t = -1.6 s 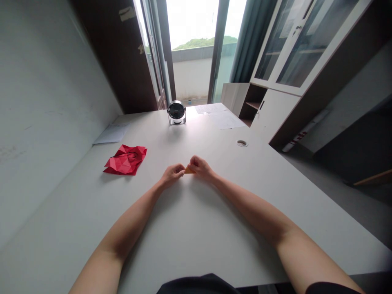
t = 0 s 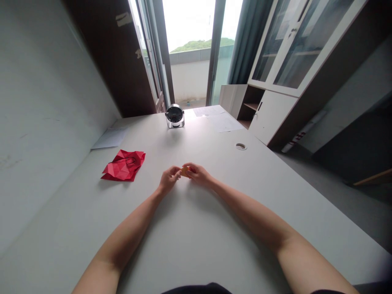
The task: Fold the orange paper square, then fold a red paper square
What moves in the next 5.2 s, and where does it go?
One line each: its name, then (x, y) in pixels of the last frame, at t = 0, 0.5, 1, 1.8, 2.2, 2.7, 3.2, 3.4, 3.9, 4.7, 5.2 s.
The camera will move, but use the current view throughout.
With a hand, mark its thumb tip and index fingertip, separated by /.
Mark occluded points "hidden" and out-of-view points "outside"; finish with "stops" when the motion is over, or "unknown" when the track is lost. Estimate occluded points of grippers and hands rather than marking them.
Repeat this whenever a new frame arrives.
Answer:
left hand: (181, 172)/(182, 172) (181, 171)/(180, 172) (180, 170)/(180, 170) (182, 170)/(182, 174) (182, 169)/(185, 175) (183, 170)/(184, 174) (184, 173)/(184, 173) (183, 173)/(184, 173) (177, 168)/(178, 170) (173, 167)/(174, 168) (170, 164)/(171, 166)
right hand: (186, 173)/(183, 168) (186, 172)/(184, 170) (186, 173)/(187, 174) (187, 170)/(185, 169) (189, 169)/(185, 170) (192, 171)/(187, 172) (186, 172)/(185, 174) (186, 171)/(186, 173) (190, 167)/(190, 169) (187, 177)/(185, 178) (189, 171)/(191, 174)

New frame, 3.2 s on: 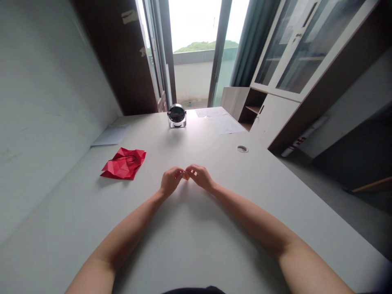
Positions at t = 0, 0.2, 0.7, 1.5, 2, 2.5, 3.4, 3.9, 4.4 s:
orange origami paper: (186, 176) (186, 176) (184, 172) (178, 173) (180, 169) (182, 170) (184, 172) (221, 142) (224, 142)
left hand: (185, 173)/(185, 174) (184, 173)/(185, 173) (178, 168)/(179, 170) (174, 166)/(175, 167) (171, 164)/(171, 165) (179, 170)/(178, 165) (180, 171)/(180, 171) (162, 161)/(162, 161) (137, 167)/(134, 164)
right hand: (187, 172)/(186, 174) (187, 172)/(186, 173) (190, 168)/(190, 169) (187, 177)/(185, 178) (190, 171)/(191, 175) (189, 172)/(190, 175) (188, 172)/(190, 175) (225, 148)/(225, 150) unknown

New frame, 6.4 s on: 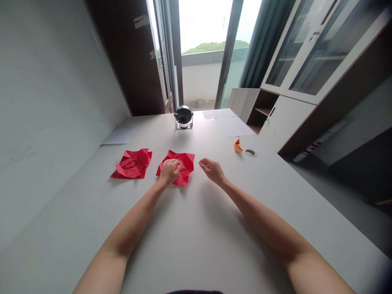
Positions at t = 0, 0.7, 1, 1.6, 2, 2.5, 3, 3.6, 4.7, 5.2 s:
red paper square: (178, 167) (185, 169) (186, 169) (187, 171) (186, 173) (184, 174) (182, 171) (185, 168) stops
left hand: (181, 165)/(182, 167) (174, 169)/(172, 160) (176, 170)/(175, 161) (176, 170)/(175, 163) (175, 168)/(176, 165) (171, 163)/(171, 165) (166, 161)/(166, 163) (169, 163)/(166, 159) (183, 174)/(183, 165) (182, 170)/(184, 163)
right hand: (202, 164)/(200, 164) (196, 165)/(194, 160) (200, 163)/(198, 159) (199, 162)/(199, 156) (193, 171)/(190, 169) (196, 167)/(193, 168) (194, 167)/(192, 165) (200, 162)/(200, 155) (190, 174)/(187, 166) (189, 174)/(187, 164)

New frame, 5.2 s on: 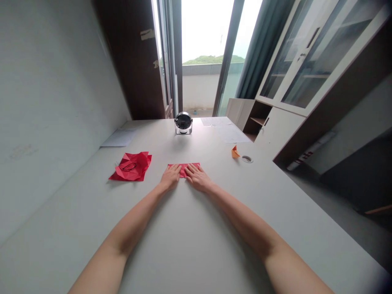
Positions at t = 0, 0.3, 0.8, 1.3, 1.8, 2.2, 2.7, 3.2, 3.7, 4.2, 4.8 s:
left hand: (180, 175)/(182, 167) (183, 177)/(184, 168) (182, 178)/(185, 169) (182, 177)/(182, 169) (181, 177)/(180, 168) (180, 177)/(177, 168) (180, 177)/(181, 169) (180, 177)/(182, 170) (183, 180)/(183, 171) (182, 180)/(184, 172) (184, 181)/(185, 177)
right hand: (186, 178)/(185, 169) (187, 177)/(185, 168) (186, 178)/(183, 169) (187, 177)/(186, 168) (190, 176)/(188, 169) (195, 170)/(196, 163) (194, 170)/(192, 162) (189, 175)/(187, 176) (190, 175)/(186, 175) (189, 178)/(185, 171) (189, 177)/(184, 169)

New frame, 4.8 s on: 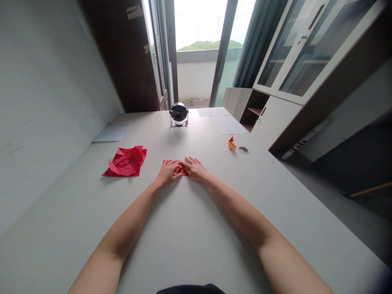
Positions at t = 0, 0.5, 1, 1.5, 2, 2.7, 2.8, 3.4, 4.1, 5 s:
left hand: (181, 174)/(182, 170) (175, 168)/(174, 165) (178, 171)/(179, 166) (182, 175)/(181, 160) (172, 163)/(169, 153) (172, 161)/(172, 154) (173, 161)/(173, 155) (179, 166)/(180, 160) (174, 162)/(178, 159) (175, 165)/(176, 164)
right hand: (186, 169)/(181, 162) (188, 168)/(184, 166) (191, 163)/(190, 164) (187, 166)/(185, 161) (189, 164)/(186, 160) (191, 163)/(188, 159) (190, 162)/(188, 159) (193, 161)/(189, 157) (190, 161)/(189, 159) (187, 166)/(185, 164)

